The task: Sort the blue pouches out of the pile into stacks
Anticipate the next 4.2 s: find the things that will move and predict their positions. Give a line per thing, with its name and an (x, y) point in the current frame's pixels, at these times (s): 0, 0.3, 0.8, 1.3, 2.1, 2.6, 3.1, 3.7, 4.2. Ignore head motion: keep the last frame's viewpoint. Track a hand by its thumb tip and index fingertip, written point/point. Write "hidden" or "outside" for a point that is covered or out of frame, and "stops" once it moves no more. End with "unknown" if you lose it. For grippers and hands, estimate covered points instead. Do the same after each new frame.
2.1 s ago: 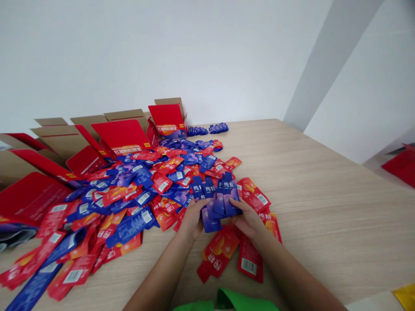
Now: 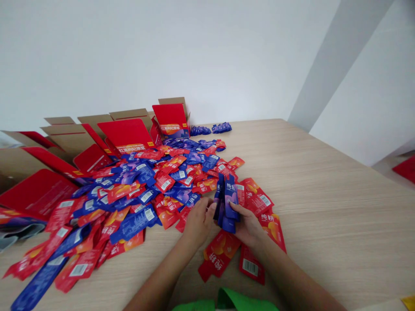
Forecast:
thick stack of blue pouches: (226, 203) (232, 197) (229, 201) (237, 193) (231, 197) (231, 200) (227, 200) (228, 200) (233, 197)
blue pouch: (193, 200) (195, 200) (207, 199) (216, 210) (205, 204) (210, 197) (215, 202) hidden hidden
left hand: (213, 206)/(216, 205) (184, 209)/(193, 195) (206, 190)/(207, 189) (216, 207)/(219, 202) (209, 201)/(206, 198) (218, 211)/(213, 199) (212, 200)/(215, 204) (223, 207)/(217, 195) (235, 212)/(223, 193)
right hand: (228, 203)/(224, 201) (235, 198)/(230, 195) (233, 202)/(228, 202) (239, 193)/(235, 191) (232, 198)/(229, 197) (231, 199)/(229, 199) (232, 200)/(229, 199) (233, 201)/(229, 200) (235, 199)/(232, 197)

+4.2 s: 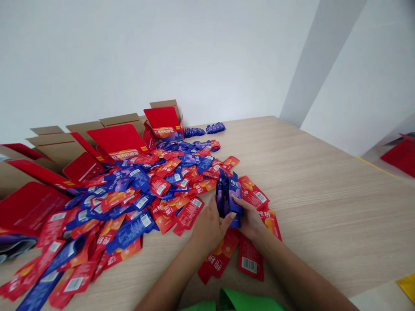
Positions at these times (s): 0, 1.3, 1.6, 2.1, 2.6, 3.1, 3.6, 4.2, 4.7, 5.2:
blue pouch: hidden (205, 206) (193, 189) (213, 191) hidden hidden hidden hidden hidden hidden
left hand: (231, 212)/(219, 194) (198, 194)/(197, 199) (188, 198)/(184, 198) (216, 206)/(216, 208) (194, 200)/(200, 201) (183, 185)/(187, 182) (201, 201)/(193, 191) (200, 200)/(196, 205) (208, 207)/(208, 200) (220, 198)/(210, 186)
right hand: (231, 199)/(228, 197) (236, 195)/(233, 195) (235, 196)/(232, 195) (238, 194)/(235, 193) (236, 194)/(233, 192) (236, 195)/(234, 194) (236, 195)/(232, 194) (233, 198)/(228, 196) (234, 198)/(230, 197) (227, 203)/(225, 200)

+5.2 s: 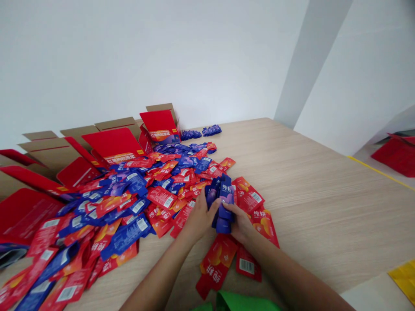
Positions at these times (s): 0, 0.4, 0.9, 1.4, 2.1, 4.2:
thick stack of blue pouches: (220, 202) (232, 194) (285, 176) (284, 175) (254, 181) (269, 187)
red pouch with barcode: (248, 261) (248, 261) (232, 220) hidden hidden hidden
red pouch with fruit picture: (265, 226) (265, 226) (265, 226) (264, 229) (221, 231) hidden
left hand: (216, 200)/(206, 188) (229, 209)/(217, 186) (229, 248)/(242, 235) (276, 217)/(268, 197) (248, 176)/(240, 169) (254, 176)/(262, 177)
right hand: (223, 204)/(221, 202) (239, 193)/(233, 191) (300, 176)/(294, 170) (299, 176)/(295, 172) (254, 180)/(252, 175) (261, 193)/(270, 176)

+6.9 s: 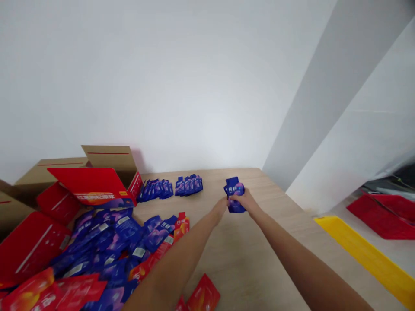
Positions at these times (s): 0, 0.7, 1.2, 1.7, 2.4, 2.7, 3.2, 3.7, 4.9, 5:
thick stack of blue pouches: (235, 194) (219, 184) stops
left hand: (232, 200)/(237, 193) (221, 210)/(219, 201) (219, 210)/(215, 197) (221, 202)/(218, 193) (213, 198)/(211, 187) (211, 199)/(209, 189) (218, 252)/(217, 239) outside/(150, 289) unknown
right hand: (229, 196)/(235, 189) (216, 186)/(226, 175) (214, 179)/(223, 173) (231, 183)/(230, 179) (225, 189)/(228, 178) (228, 242)/(235, 226) (233, 267)/(237, 249) outside outside/(106, 297) outside/(101, 308)

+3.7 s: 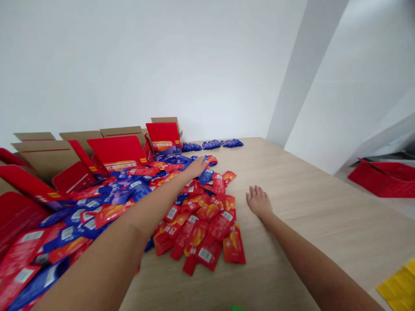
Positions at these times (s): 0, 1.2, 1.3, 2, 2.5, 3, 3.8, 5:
blue pouch: hidden (143, 192) (146, 192) (201, 187) (208, 204) (207, 203) (208, 192) (214, 182)
blue pouch: hidden (184, 173) (185, 173) (222, 188) (223, 204) (221, 195) (212, 195) (215, 182)
left hand: (205, 159)/(206, 156) (142, 208)/(154, 195) (142, 209)/(154, 196) (199, 176)/(198, 178) (206, 186)/(205, 191) (205, 188)/(205, 190) (203, 182)/(203, 182) (219, 188)/(217, 187)
right hand: (248, 193)/(251, 186) (186, 178)/(185, 166) (186, 179)/(184, 169) (218, 173)/(216, 176) (219, 191)/(219, 195) (223, 190)/(219, 185) (216, 193)/(222, 202) (216, 189)/(216, 194)

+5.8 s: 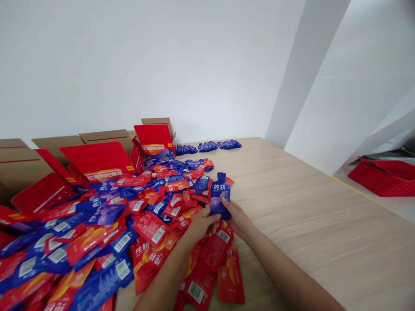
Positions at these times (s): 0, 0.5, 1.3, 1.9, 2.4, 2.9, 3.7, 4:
blue pouch: (219, 198) (240, 202) (236, 218) (230, 218) (234, 210) (238, 214) (241, 209) (240, 208)
blue pouch: (220, 198) (240, 202) (236, 218) (230, 218) (234, 210) (238, 214) (241, 209) (240, 208)
blue pouch: (202, 185) (205, 182) (216, 207) (219, 199) (230, 204) (235, 209) (239, 205) (239, 205)
left hand: (223, 214)/(217, 220) (205, 189)/(203, 181) (216, 194)/(212, 194) (217, 198)/(221, 209) (239, 220)/(234, 209) (234, 223)/(228, 232) (184, 193)/(185, 185) (178, 186)/(181, 181)
right hand: (222, 199)/(215, 202) (239, 202)/(237, 199) (237, 219)/(230, 211) (232, 216)/(226, 208) (235, 211)/(231, 199) (240, 204)/(234, 206) (240, 204)/(237, 202) (240, 205)/(237, 203)

